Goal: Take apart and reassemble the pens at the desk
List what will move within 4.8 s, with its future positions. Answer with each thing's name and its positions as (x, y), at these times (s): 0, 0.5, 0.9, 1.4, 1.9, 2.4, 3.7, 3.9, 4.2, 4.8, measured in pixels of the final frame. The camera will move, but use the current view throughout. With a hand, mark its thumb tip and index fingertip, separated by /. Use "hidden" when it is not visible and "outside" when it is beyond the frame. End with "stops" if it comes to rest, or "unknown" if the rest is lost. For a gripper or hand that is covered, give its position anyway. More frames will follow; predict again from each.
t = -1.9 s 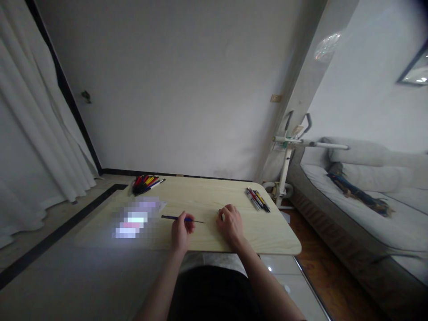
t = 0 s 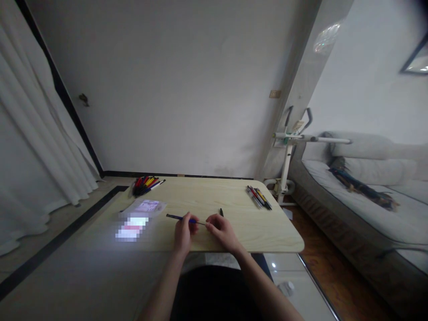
right hand: (208, 226)/(208, 224) (208, 227)/(208, 230) (209, 227)/(208, 230) (210, 226)/(209, 230) (212, 224)/(211, 230) (212, 223)/(212, 229) (216, 219)/(216, 225) stops

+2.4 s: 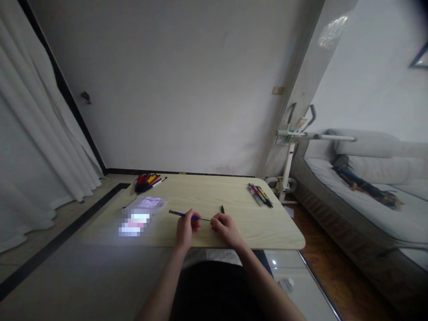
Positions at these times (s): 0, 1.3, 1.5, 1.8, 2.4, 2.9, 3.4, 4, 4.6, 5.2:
right hand: (213, 220)/(213, 226) (217, 216)/(216, 222) (217, 216)/(217, 222) (218, 215)/(217, 221) (218, 215)/(217, 221) (220, 214)/(218, 220) (221, 214)/(219, 220) stops

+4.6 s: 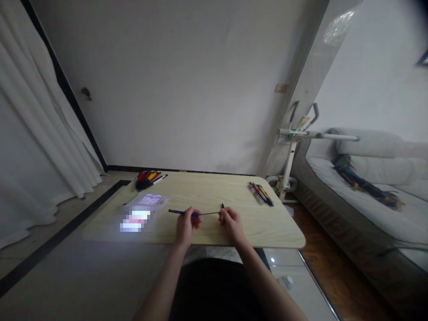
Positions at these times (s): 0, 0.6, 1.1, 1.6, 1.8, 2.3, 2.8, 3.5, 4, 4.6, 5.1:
thin ink refill: (210, 213) (211, 212) (213, 209) (222, 206) (225, 205) (221, 208) stops
right hand: (223, 211)/(221, 217) (224, 210)/(223, 216) (227, 208)/(225, 214) (233, 207)/(232, 208) (230, 208)/(229, 209) (223, 212)/(220, 214) (224, 215)/(218, 213) (220, 218)/(219, 220) (220, 218)/(219, 221) stops

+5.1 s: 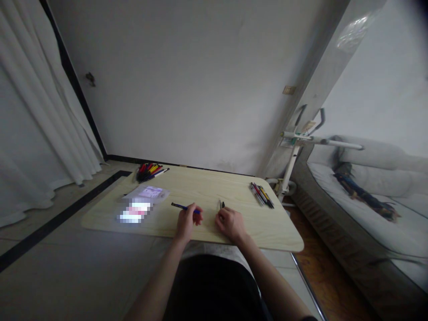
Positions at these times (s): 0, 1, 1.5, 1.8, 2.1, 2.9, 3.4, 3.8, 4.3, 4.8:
blue pen barrel: (187, 209) (186, 208) (186, 208) (187, 209) (190, 209) (194, 210) stops
left hand: (196, 205)/(202, 212) (196, 205)/(201, 211) (196, 205)/(202, 212) (196, 205)/(203, 212) (199, 205)/(204, 211) (202, 206)/(206, 212) stops
right hand: (219, 216)/(221, 221) (221, 216)/(221, 219) (209, 217)/(206, 220) (208, 218)/(206, 218) (209, 219)/(207, 217) (208, 218)/(207, 218) (207, 219)/(204, 217) stops

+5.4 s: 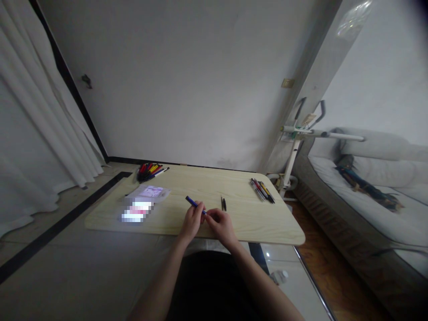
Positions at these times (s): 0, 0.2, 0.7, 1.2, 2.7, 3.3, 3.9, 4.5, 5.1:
right hand: (207, 216)/(206, 217) (207, 216)/(206, 217) (208, 216)/(207, 216) (209, 216)/(207, 216) (216, 208)/(213, 208) (217, 204)/(215, 204) stops

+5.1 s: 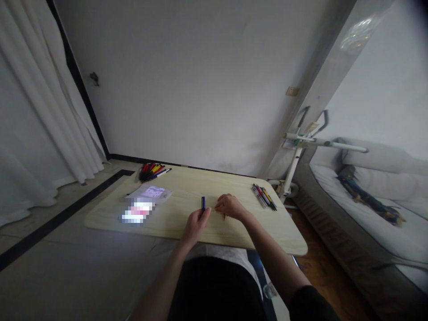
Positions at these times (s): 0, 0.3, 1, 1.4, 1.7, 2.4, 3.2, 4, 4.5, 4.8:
left hand: (210, 211)/(206, 222) (210, 210)/(207, 222) (210, 211)/(207, 222) (210, 211)/(207, 222) (210, 212)/(207, 223) (212, 212)/(211, 222) (211, 207)/(205, 211) stops
right hand: (217, 209)/(215, 209) (218, 209)/(215, 209) (218, 210)/(215, 209) (219, 210)/(217, 210) (219, 210)/(217, 211) (234, 210)/(231, 205) (242, 213)/(238, 211) stops

